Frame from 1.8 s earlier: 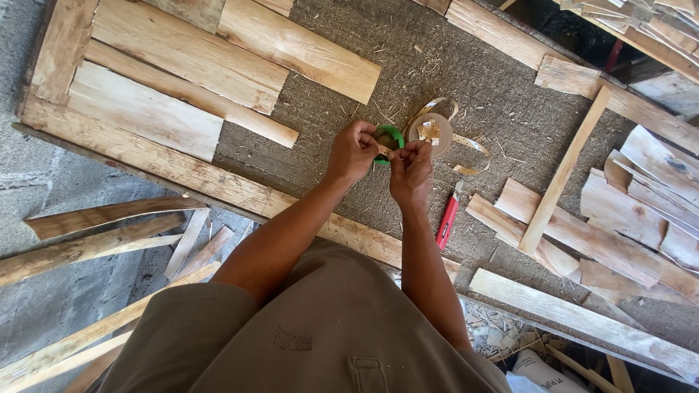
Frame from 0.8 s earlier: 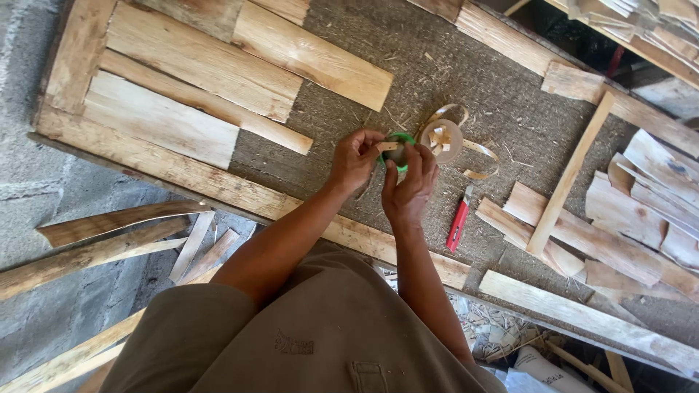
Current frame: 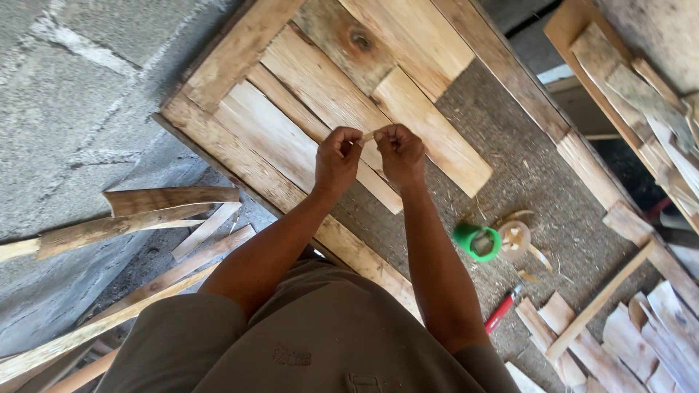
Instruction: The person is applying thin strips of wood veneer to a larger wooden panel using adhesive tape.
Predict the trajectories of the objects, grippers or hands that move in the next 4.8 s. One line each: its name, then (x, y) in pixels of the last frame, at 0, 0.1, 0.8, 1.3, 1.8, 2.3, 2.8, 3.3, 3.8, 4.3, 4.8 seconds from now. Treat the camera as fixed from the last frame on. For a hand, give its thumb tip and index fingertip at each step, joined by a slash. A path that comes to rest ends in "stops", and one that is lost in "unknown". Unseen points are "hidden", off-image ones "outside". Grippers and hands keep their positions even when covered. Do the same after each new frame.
short piece of brown paper tape: (368, 136) (354, 111) (288, 27) (286, 23) (282, 21) (284, 19) (279, 14) stops
left hand: (362, 141)/(361, 140) (339, 121)/(335, 114) (292, 60)/(275, 30) (290, 56)/(276, 27) (287, 58)/(280, 27) (288, 56)/(279, 26) (283, 53)/(276, 18) (286, 54)/(276, 21) stops
right hand: (379, 134)/(379, 135) (364, 108)/(364, 109) (294, 14)/(295, 17) (287, 8)/(294, 13) (284, 6)/(290, 9) outside (279, 9)/outside (279, 7)/(302, 1) (275, 6)/outside (282, 3)/outside (280, 3)/outside

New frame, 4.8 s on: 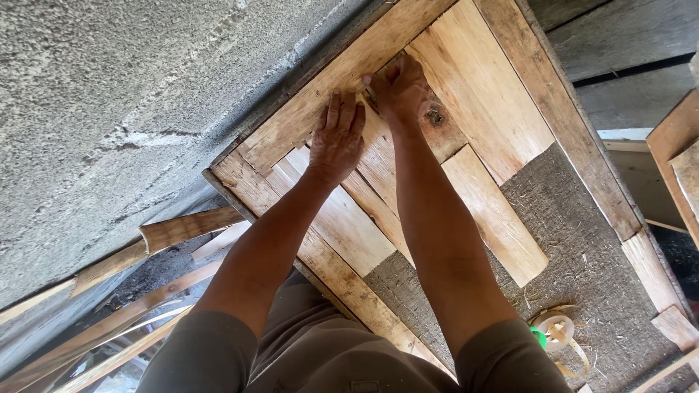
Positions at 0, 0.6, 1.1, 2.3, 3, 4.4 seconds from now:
short piece of brown paper tape: hidden hidden hidden hidden (532, 379) (500, 362)
left hand: (360, 132)/(359, 101) (359, 133)/(360, 100) (360, 133)/(362, 100) (419, 363)/(404, 357) (464, 383)/(452, 378) (502, 361)/(498, 358)
right hand: (364, 80)/(390, 77) (381, 70)/(393, 76) (433, 179)/(438, 170) (524, 366)/(531, 363) (541, 384)/(537, 384) (503, 368)/(504, 364)

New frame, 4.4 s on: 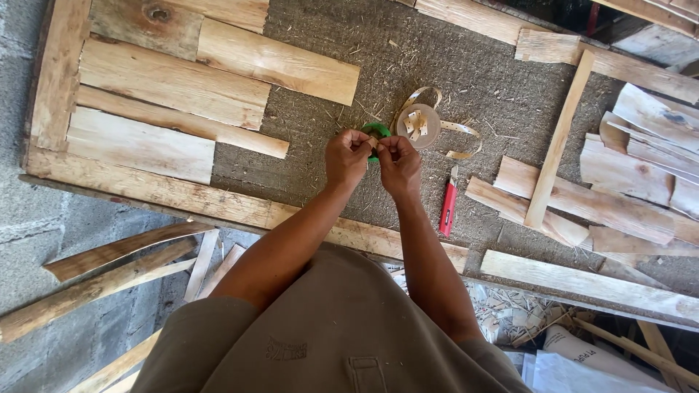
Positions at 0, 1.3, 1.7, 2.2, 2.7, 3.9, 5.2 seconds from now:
short piece of brown paper tape: (374, 143) (384, 143) (384, 140) (382, 141) (376, 136) (278, 86) (179, 53)
left hand: (373, 140)/(369, 141) (374, 134)/(350, 126) (375, 132)/(364, 114) (374, 129)/(367, 113) (369, 126)/(366, 112) (266, 80)/(257, 71) (160, 78)/(152, 62)
right hand: (380, 146)/(382, 142) (394, 150)/(409, 143) (388, 141)/(400, 131) (396, 139)/(403, 130) (404, 151)/(394, 123) (281, 78)/(283, 81) (176, 39)/(178, 44)

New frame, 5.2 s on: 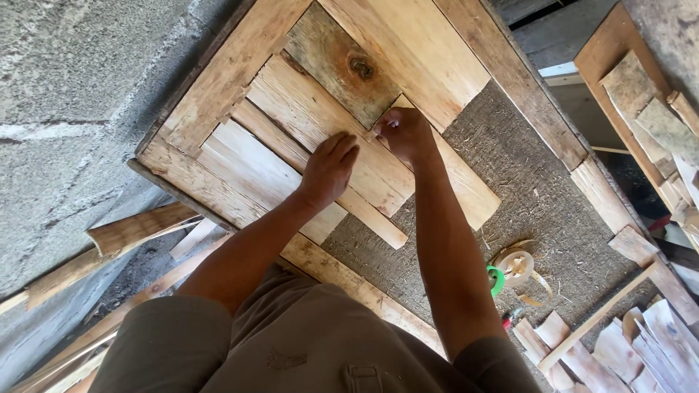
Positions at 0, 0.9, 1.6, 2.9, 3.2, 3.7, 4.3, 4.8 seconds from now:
left hand: (352, 164)/(354, 146) (354, 168)/(361, 140) (353, 165)/(361, 137) (349, 159)/(351, 116) (350, 158)/(352, 116) (356, 160)/(360, 115) (365, 168)/(369, 129) (403, 274)/(412, 252)
right hand: (382, 129)/(379, 131) (374, 123)/(379, 123) (371, 119)/(393, 124) (375, 117)/(390, 119) (366, 125)/(388, 121) (375, 182)/(380, 172) (460, 325)/(466, 317) (499, 297)/(510, 289)

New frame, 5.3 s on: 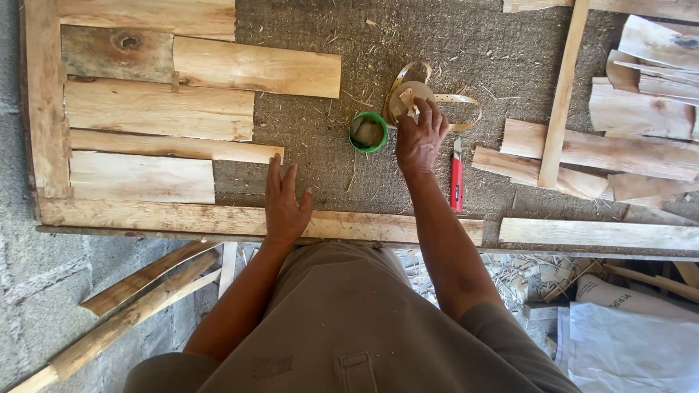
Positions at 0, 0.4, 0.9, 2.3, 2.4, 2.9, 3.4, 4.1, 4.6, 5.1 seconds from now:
short piece of brown paper tape: hidden (401, 118) (397, 132) (361, 131) (361, 129) (371, 132) (366, 136) (360, 129) (349, 125) (295, 114)
left hand: (308, 189)/(293, 163) (340, 182)/(328, 155) (366, 164)/(358, 146) (363, 129)/(332, 121) (361, 128)/(331, 123) (354, 127)/(333, 122) (358, 133)/(343, 111) (356, 125)/(348, 108) (341, 125)/(332, 110) (288, 109)/(277, 93)
right hand: (400, 118)/(398, 112) (390, 127)/(400, 111) (395, 133)/(398, 131) (368, 131)/(381, 122) (368, 133)/(381, 123) (383, 133)/(395, 125) (375, 136)/(386, 126) (374, 168)/(360, 130) (371, 139)/(367, 123) (303, 113)/(309, 114)

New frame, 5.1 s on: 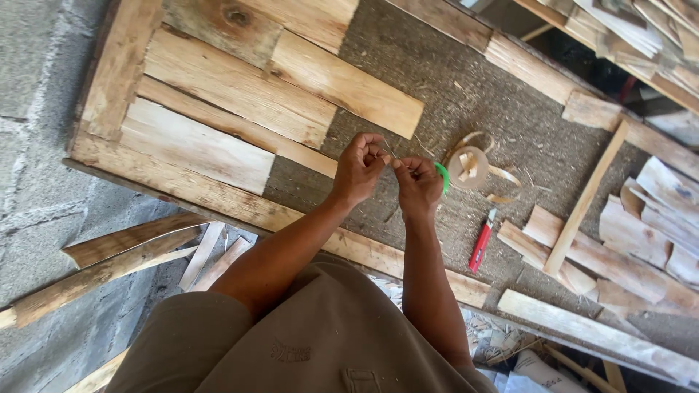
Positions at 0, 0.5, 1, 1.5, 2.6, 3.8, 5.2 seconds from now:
short piece of brown paper tape: (390, 162) (291, 87) outside outside outside outside outside
left hand: (388, 157)/(382, 139) (287, 84)/(274, 69) outside outside outside outside outside
right hand: (396, 162)/(400, 164) (306, 82)/(309, 87) outside outside outside outside outside

